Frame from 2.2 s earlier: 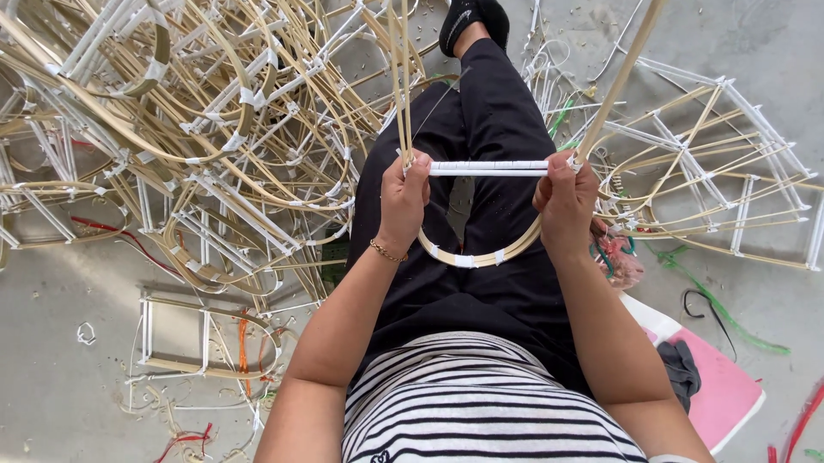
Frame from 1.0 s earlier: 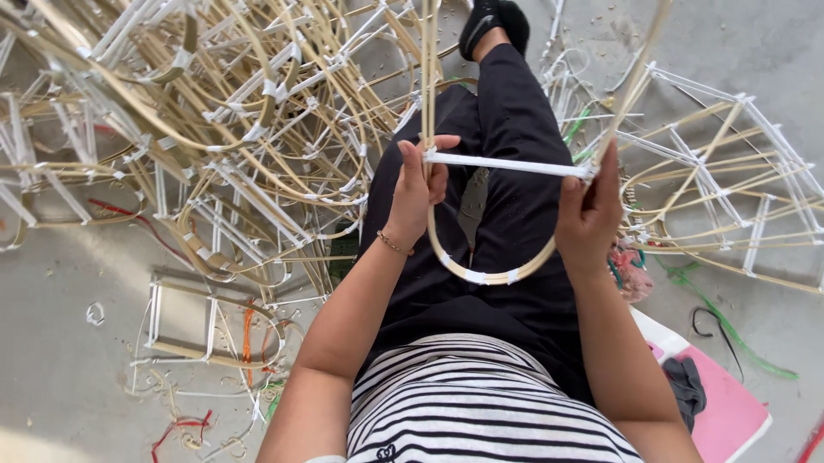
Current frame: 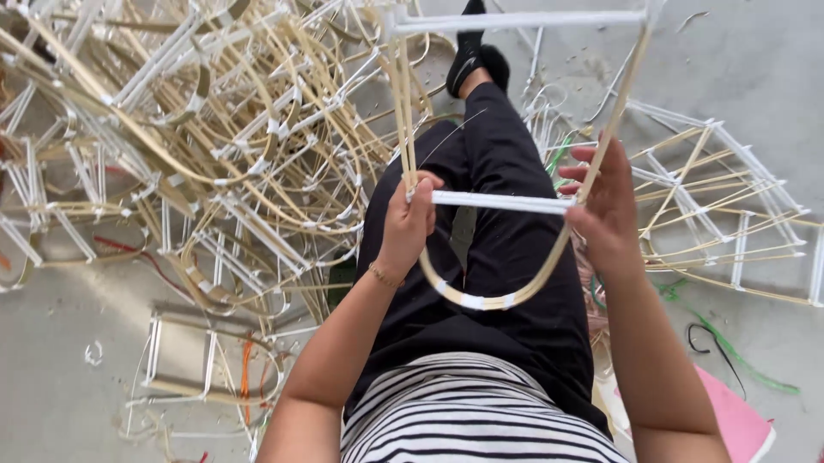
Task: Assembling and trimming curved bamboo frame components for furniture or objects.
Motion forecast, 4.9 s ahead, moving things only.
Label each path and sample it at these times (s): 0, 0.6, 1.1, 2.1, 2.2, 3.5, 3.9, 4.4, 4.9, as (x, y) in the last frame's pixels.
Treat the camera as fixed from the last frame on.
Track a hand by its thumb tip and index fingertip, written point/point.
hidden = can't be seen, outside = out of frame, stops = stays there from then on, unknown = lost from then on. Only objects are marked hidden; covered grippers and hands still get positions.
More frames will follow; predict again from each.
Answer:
U-shaped bamboo frame with white crossbars: (502, 183) (511, 203) (515, 217) (214, 130) (192, 98) hidden hidden hidden hidden
U-shaped bamboo frame with white crossbars: (669, 186) hidden hidden hidden hidden (502, 169) (476, 188) (483, 198) (478, 209)
left hand: (429, 184)/(441, 189) (441, 141)/(413, 82) (421, 148)/(435, 135) (153, 121)/(163, 119) (122, 128)/(36, 107) (415, 147)/(443, 160) (391, 170)/(420, 184) (395, 187)/(424, 198) (396, 197)/(423, 210)
right hand: (574, 200)/(616, 128) (646, 165)/(639, 132) (625, 199)/(640, 178) (619, 175)/(611, 152) (602, 187)/(599, 166) (489, 324)/(483, 320) (566, 209)/(570, 179) (546, 193)/(527, 184) (529, 207)/(520, 202)

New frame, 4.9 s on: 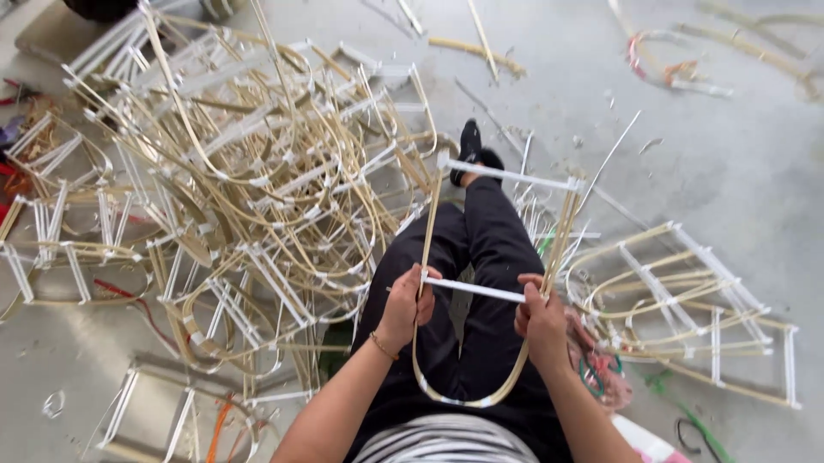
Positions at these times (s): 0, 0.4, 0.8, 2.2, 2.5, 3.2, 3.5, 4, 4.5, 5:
U-shaped bamboo frame with white crossbars: (483, 286) (489, 288) (496, 287) stops
left hand: (415, 265)/(438, 279) (435, 266)/(445, 283) (445, 272)/(448, 285) (444, 268)/(445, 285) stops

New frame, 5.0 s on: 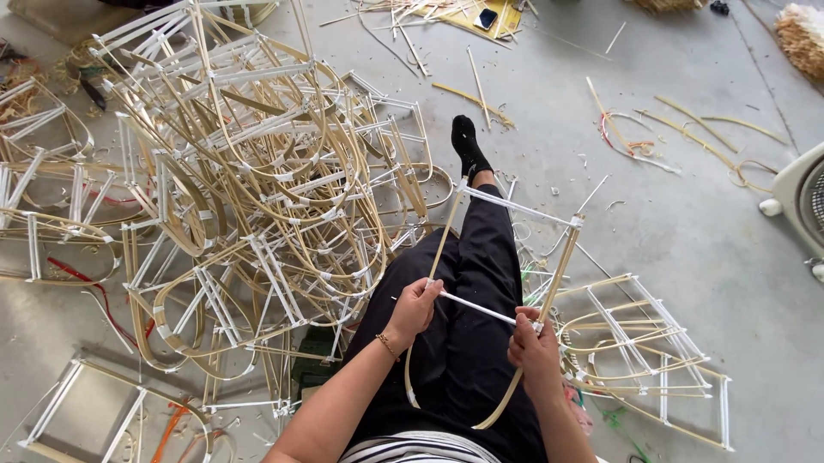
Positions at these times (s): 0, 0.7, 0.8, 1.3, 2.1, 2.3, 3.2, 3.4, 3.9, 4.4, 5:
U-shaped bamboo frame with white crossbars: (487, 305) (490, 306) (488, 306) (501, 273) (488, 281) (487, 282) (399, 300) (404, 295) (402, 307) (406, 331) (478, 378)
red-handled pruning shears: hidden hidden hidden hidden hidden hidden hidden hidden (555, 390) (502, 380) (501, 344)
left hand: (439, 281)/(441, 297) (439, 282)/(441, 298) (437, 283)/(441, 298) (434, 273)/(439, 253) (434, 274)/(442, 259) (435, 272)/(444, 260) (441, 328)/(440, 339) (443, 325)/(444, 338) (440, 332)/(440, 344) (422, 317)/(434, 329) (446, 336)/(451, 337)
right hand: (522, 317)/(518, 312) (522, 320)/(518, 313) (520, 320)/(516, 313) (524, 314)/(534, 286) (503, 337)/(520, 292) (504, 341)/(521, 290) (520, 422)/(530, 421) (505, 433)/(506, 427) (561, 412)/(569, 401) (502, 411)/(529, 357) (502, 399)/(500, 377)

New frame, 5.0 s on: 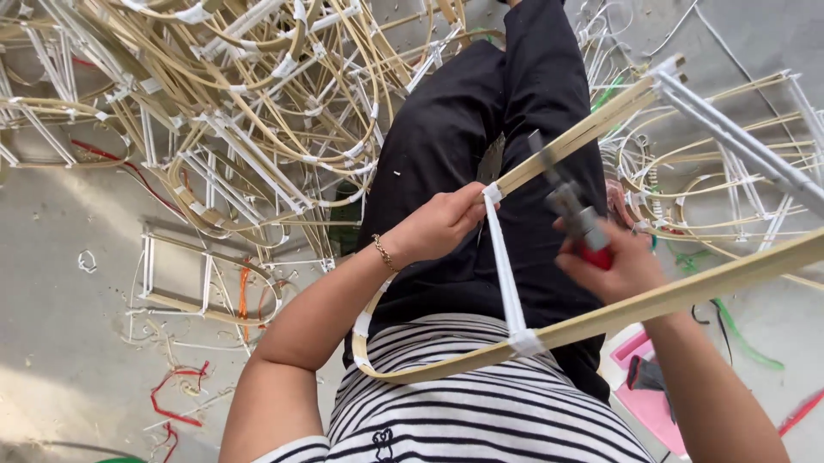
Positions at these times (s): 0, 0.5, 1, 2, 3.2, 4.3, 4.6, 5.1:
U-shaped bamboo frame with white crossbars: (528, 257) (530, 260) (506, 82) (508, 208) (408, 300) (414, 349) (411, 352) (402, 335)
red-handled pruning shears: (569, 206) (555, 213) (601, 226) (727, 120) (594, 209) (531, 257) (531, 267) (517, 243)
left hand: (487, 208)/(495, 207) (490, 210)/(500, 211) (429, 77)/(445, 38) (481, 90)/(487, 19) (482, 154)/(498, 164) (488, 232)/(508, 215) (486, 247)/(508, 235) (477, 237)/(497, 229)
right hand: (561, 273)/(563, 246) (536, 264)/(539, 232) (561, 268)/(568, 234) (631, 206)/(644, 154) (585, 253)/(605, 205) (545, 306)/(552, 234) (544, 311)/(548, 243) (534, 269)/(539, 243)

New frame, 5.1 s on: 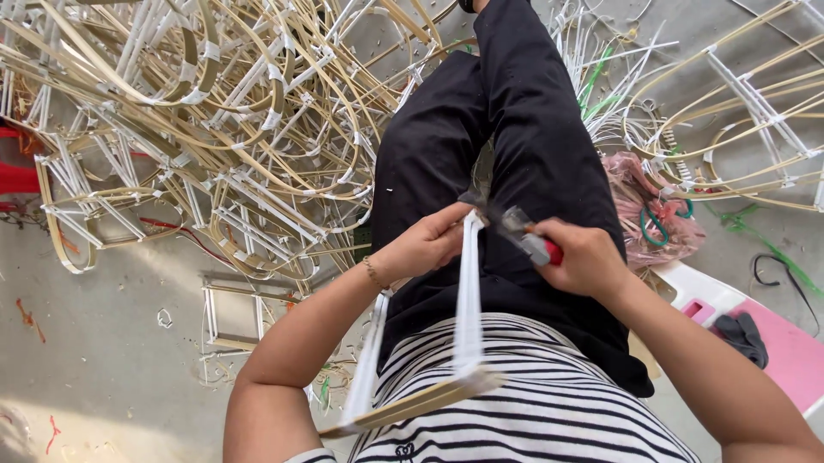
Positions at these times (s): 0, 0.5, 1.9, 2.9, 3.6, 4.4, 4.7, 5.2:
U-shaped bamboo frame with white crossbars: (412, 337) (414, 235) (436, 342) (436, 337) (166, 50) hidden hidden hidden
U-shaped bamboo frame with white crossbars: (753, 103) (753, 103) (753, 103) (753, 103) (753, 103) (753, 103) (755, 81) (514, 90)
red-handled pruning shears: (515, 229) (598, 132) (558, 252) (529, 238) (648, 238) (609, 234) (609, 234) hidden
left hand: (468, 231)/(487, 219) (383, 138)/(374, 63) (496, 229)/(510, 227) (488, 231)/(483, 249) (290, 57)/(244, 9) (459, 184)/(452, 166) (462, 182)/(455, 166) (406, 82)/(445, 109)
right hand: (537, 251)/(537, 224) (545, 202)/(544, 161) (587, 312)/(561, 236) (549, 275)/(537, 237) (634, 257)/(647, 229) (623, 183)/(639, 154) (655, 159)/(659, 157) (523, 265)/(520, 247)

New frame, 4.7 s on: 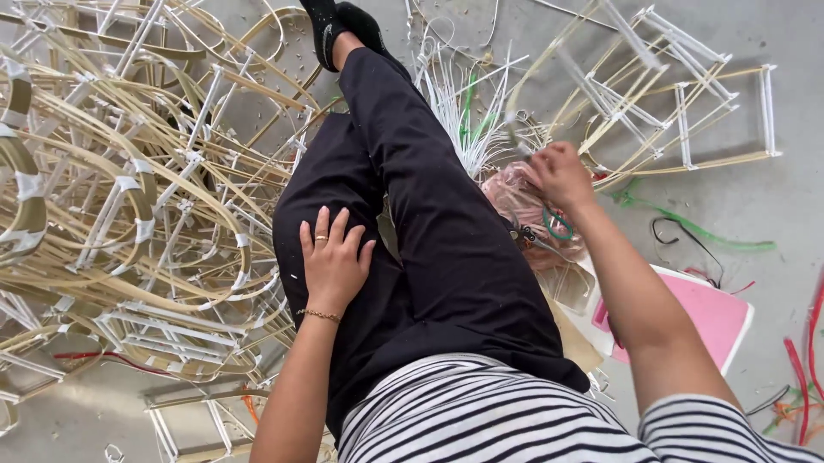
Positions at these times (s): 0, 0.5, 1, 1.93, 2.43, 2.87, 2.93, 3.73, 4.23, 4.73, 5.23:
U-shaped bamboo frame with white crossbars: (586, 75) (331, 197) (290, 298) (344, 279) (241, 310) (15, 335) outside (81, 199) (25, 171) outside hidden
left hand: (370, 241)/(358, 228) (270, 177)/(318, 189) (272, 229)/(288, 262) (264, 271)/(272, 251) (123, 302)/(108, 259) unknown
right hand: (536, 161)/(539, 157) (446, 308)/(435, 294) (444, 214)/(444, 204) (457, 222)/(451, 217) (481, 227)/(444, 175) (585, 172)/(562, 161) (604, 165)/(580, 154) (630, 133)/(616, 127) (595, 146)/(586, 137) (477, 188)/(480, 188) (490, 199)/(492, 194)

